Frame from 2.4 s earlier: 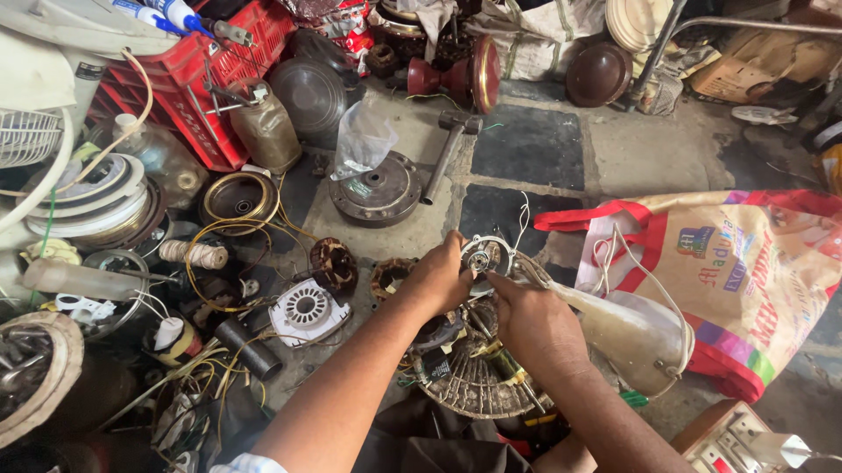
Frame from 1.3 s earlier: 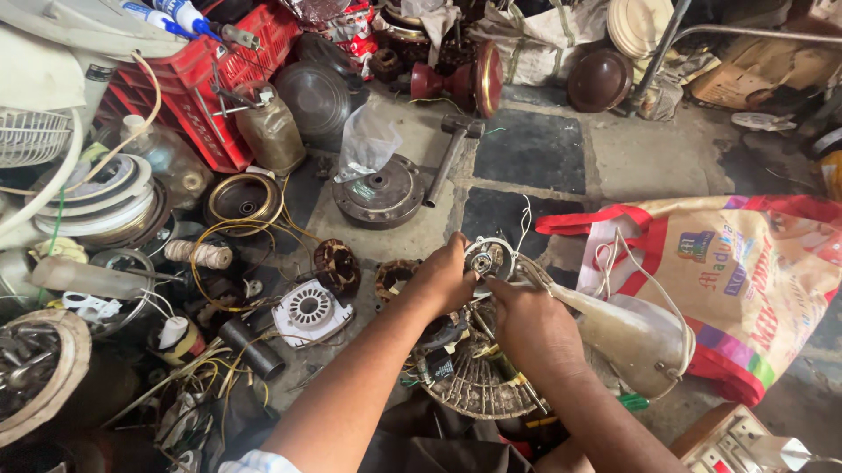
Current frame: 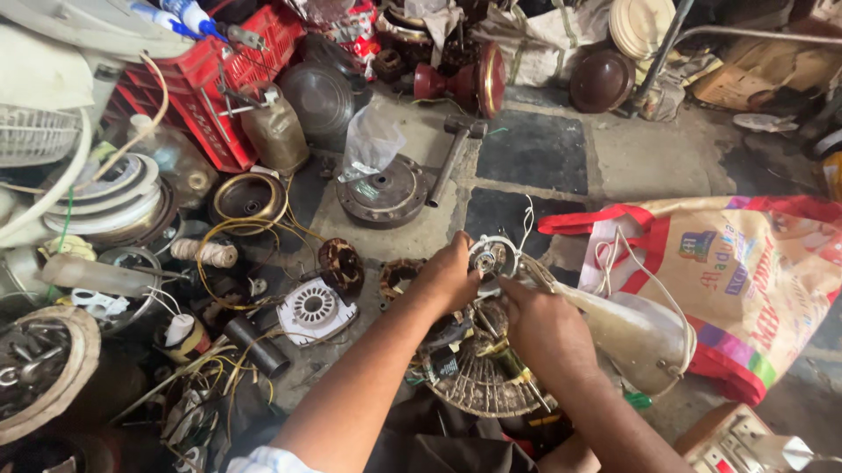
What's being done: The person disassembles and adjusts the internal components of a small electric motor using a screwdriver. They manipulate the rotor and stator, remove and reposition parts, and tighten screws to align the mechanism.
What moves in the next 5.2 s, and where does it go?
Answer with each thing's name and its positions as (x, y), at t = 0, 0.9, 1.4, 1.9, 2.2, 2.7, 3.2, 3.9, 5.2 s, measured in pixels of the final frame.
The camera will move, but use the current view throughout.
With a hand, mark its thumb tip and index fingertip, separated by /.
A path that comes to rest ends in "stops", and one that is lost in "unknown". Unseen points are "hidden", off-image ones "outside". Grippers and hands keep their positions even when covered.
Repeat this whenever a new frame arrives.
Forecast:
left hand: (480, 271)/(466, 242) (477, 270)/(465, 238) (488, 275)/(468, 242) (485, 272)/(468, 241) (487, 277)/(468, 244) (485, 274)/(468, 244) (487, 276)/(467, 244) (489, 286)/(466, 241) (485, 274)/(476, 256)
right hand: (508, 299)/(501, 280) (509, 300)/(504, 289) (506, 305)/(499, 282) (504, 305)/(499, 287) (506, 307)/(501, 287) (504, 295)/(497, 278) (507, 308)/(502, 282) (509, 306)/(502, 288) (521, 306)/(519, 282)

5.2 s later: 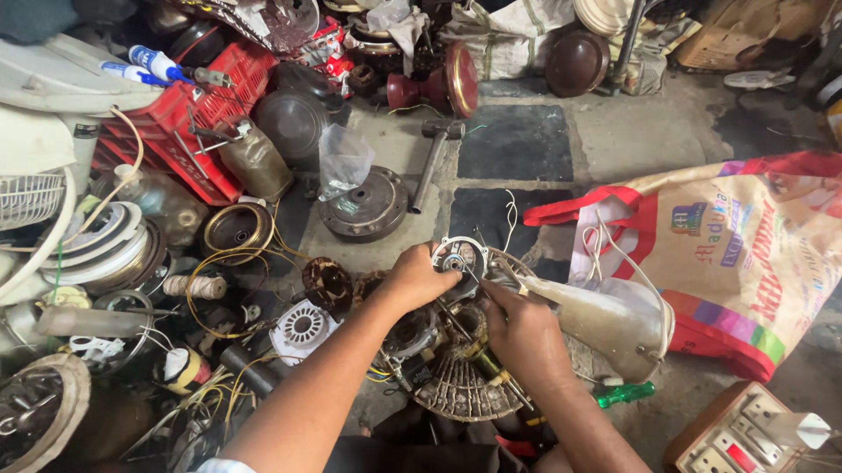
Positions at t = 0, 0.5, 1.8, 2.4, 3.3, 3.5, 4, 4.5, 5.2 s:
right hand: (489, 304)/(486, 281) (486, 300)/(479, 286) (478, 295)/(475, 279) (488, 303)/(480, 289) (487, 304)/(479, 297) (483, 306)/(479, 282) (475, 306)/(472, 286) (487, 298)/(481, 277) (479, 286)/(478, 283)

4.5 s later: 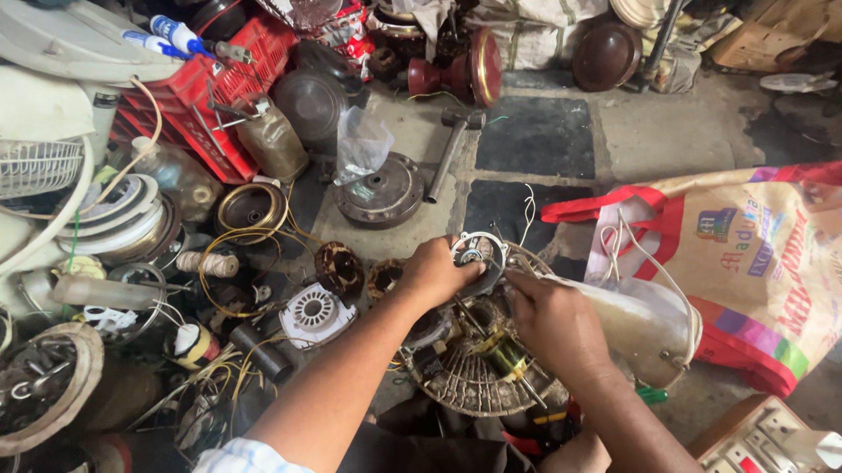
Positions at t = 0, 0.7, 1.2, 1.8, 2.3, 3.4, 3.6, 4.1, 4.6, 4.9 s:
right hand: (514, 296)/(508, 273) (505, 283)/(503, 280) (502, 302)/(498, 282) (509, 297)/(500, 280) (514, 307)/(508, 285) (518, 279)/(502, 267) (506, 289)/(500, 280) (529, 290)/(519, 268) (513, 297)/(509, 278) (515, 297)/(510, 280)

